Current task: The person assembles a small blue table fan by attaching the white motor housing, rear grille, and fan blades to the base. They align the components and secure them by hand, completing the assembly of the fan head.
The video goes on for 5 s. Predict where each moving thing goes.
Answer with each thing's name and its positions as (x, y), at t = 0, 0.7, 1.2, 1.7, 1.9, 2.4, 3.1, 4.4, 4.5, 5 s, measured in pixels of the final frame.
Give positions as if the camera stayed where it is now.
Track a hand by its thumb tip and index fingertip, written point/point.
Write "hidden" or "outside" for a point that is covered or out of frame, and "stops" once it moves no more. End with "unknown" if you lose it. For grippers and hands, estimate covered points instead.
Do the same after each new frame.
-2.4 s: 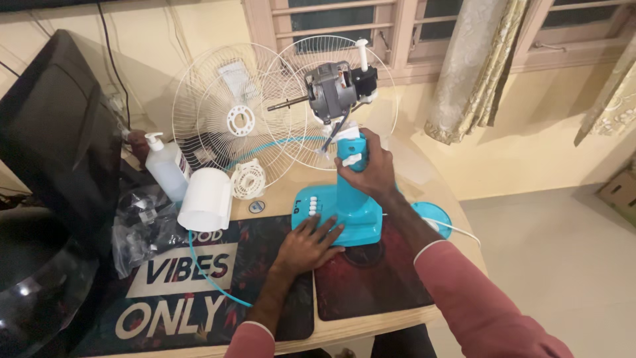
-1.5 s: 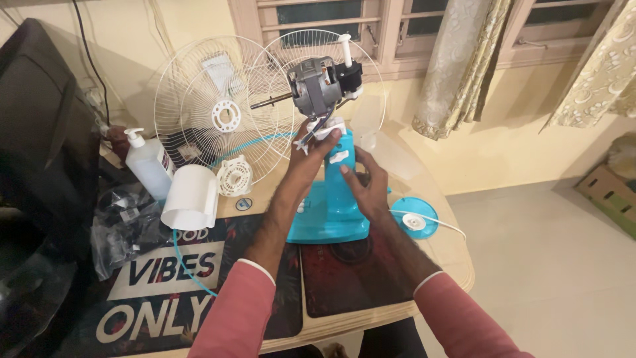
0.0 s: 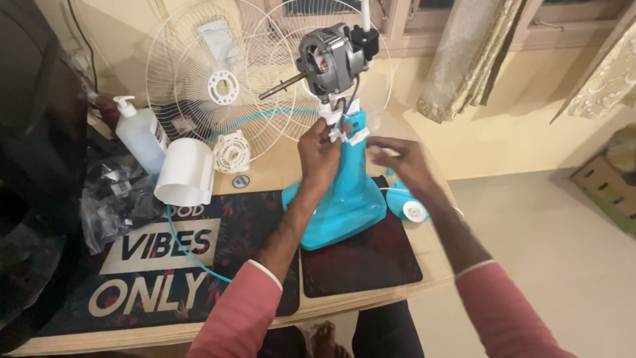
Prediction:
blue table fan body with motor: (351, 151) (349, 154) (336, 152) (330, 158) (329, 158) (330, 160) (326, 159) (326, 150) stops
white power cord: (397, 190) (419, 195) (402, 166) (394, 167) (392, 166) (393, 151) stops
left hand: (340, 135)/(342, 119) (354, 131)/(354, 118) (337, 119)/(337, 123) (336, 133)/(330, 116) (335, 135)/(329, 115) (336, 130)/(328, 120) (329, 139)/(319, 118) (330, 133)/(323, 114) (329, 130)/(322, 110) (332, 127)/(323, 109)
right hand: (373, 153)/(370, 142) (447, 205)/(449, 198) (427, 166)/(429, 167) (416, 174)/(418, 170) (417, 171)/(418, 167) (367, 171)/(359, 154) (363, 173)/(361, 150) (314, 169)/(332, 137) (315, 164)/(332, 137) (315, 167)/(333, 131)

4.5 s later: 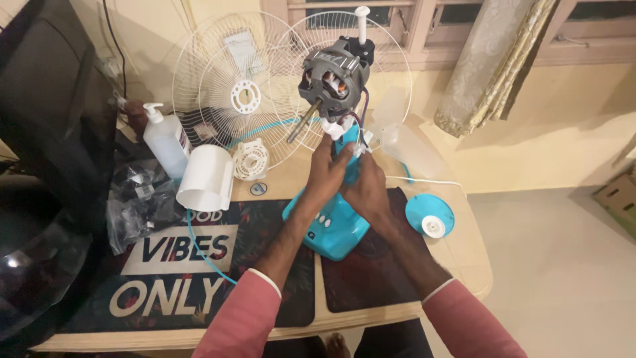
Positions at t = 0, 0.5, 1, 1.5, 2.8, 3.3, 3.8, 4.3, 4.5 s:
white round locking nut: (433, 227) (433, 227) (433, 227) (433, 227) (406, 205) (431, 197) (415, 208) stops
left hand: (353, 144)/(347, 123) (356, 140)/(347, 122) (355, 139)/(345, 123) (353, 143)/(343, 126) (352, 143)/(342, 124) (351, 143)/(340, 124) (352, 144)/(339, 123) (352, 148)/(340, 127) (339, 167)/(333, 152)
right hand: (337, 176)/(355, 150) (336, 179)/(355, 144) (337, 178)/(353, 147) (351, 200)/(365, 174) (417, 203)/(407, 203) (437, 198)/(438, 195) (410, 230)/(416, 211) (411, 223)/(417, 210) (416, 220)/(419, 210)

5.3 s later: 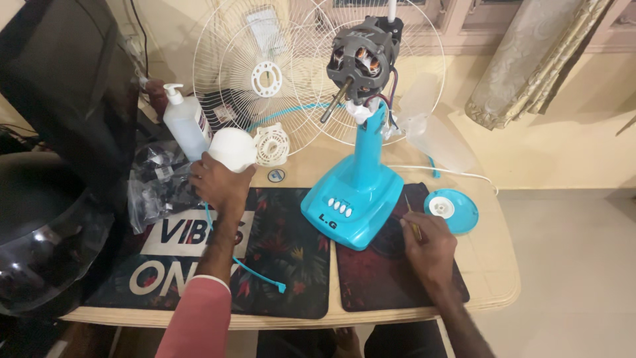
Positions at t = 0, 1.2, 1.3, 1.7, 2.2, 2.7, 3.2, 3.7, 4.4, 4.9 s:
white motor housing: (232, 152) (243, 92) (232, 74) (337, 15) outside outside outside outside outside outside
left hand: (254, 169)/(204, 155) (274, 118)/(204, 86) (268, 109)/(192, 76) (350, 66)/(284, 8) (393, 28)/outside (398, 30)/outside (398, 29)/outside (427, 1)/outside outside outside
right hand: (405, 221)/(408, 215) (315, 174)/(317, 140) (325, 167)/(328, 141) (394, 141)/(418, 117) (381, 131)/(389, 111) (371, 98)/(378, 97) (363, 106)/(374, 109) outside outside outside

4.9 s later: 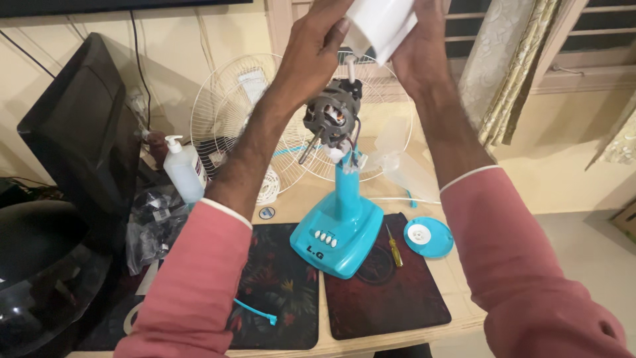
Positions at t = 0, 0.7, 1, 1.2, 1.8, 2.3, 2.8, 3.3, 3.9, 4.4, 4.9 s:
white motor housing: (381, 20) (369, 40) (368, 45) (365, 50) (372, 40) (360, 61) (348, 78) (349, 83) (342, 89) (337, 98) (337, 100)
left hand: (346, 25)/outside (331, 64)/(325, 33) (329, 68)/(325, 47) (335, 64)/(331, 48) (340, 57)/(336, 48) (320, 87)/(317, 92) (303, 105)/(310, 106) (303, 114)/(312, 109) (347, 170)/(351, 167) (330, 159)/(334, 157) (331, 159)/(330, 155)
right hand: outside (413, 37)/(387, 28) (409, 42)/(379, 35) (401, 51)/(376, 42) (416, 33)/(394, 18) (395, 63)/(388, 38) (385, 78)/(373, 57) (384, 79)/(358, 72) (375, 79)/(348, 76) (371, 82)/(342, 81) (369, 84)/(351, 77)

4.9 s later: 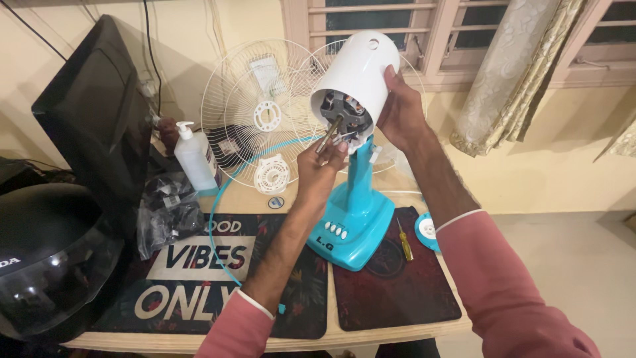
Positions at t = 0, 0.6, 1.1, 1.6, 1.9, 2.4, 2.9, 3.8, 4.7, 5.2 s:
left hand: (346, 146)/(345, 142) (378, 143)/(305, 102) (365, 150)/(333, 113) (351, 150)/(339, 124) (352, 151)/(335, 120) (355, 152)/(334, 115) (364, 150)/(327, 110) (350, 146)/(330, 109) (353, 148)/(339, 116) (352, 149)/(340, 121)
right hand: (392, 67)/(371, 59) (380, 69)/(383, 56) (386, 68)/(384, 57) (384, 70)/(371, 64) (385, 75)/(383, 72) (387, 77)/(389, 84) (377, 59)/(382, 34) (375, 63)/(372, 53) (376, 59)/(376, 44) (379, 64)/(374, 54)

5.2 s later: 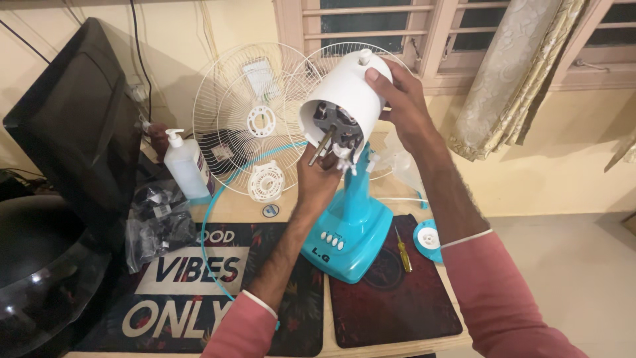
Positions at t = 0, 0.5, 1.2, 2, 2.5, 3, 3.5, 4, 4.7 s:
left hand: (347, 160)/(334, 131) (345, 156)/(338, 136) (335, 161)/(278, 132) (337, 156)/(336, 147) (338, 156)/(333, 143) (333, 149)/(330, 136) (333, 147)/(335, 146) stops
right hand: (374, 74)/(369, 62) (379, 79)/(369, 72) (391, 95)/(363, 102) (345, 173)/(352, 142) (343, 171)/(352, 145) (360, 180)/(381, 126) (357, 172)/(365, 166) (353, 164)/(351, 168) (349, 166)/(342, 168)

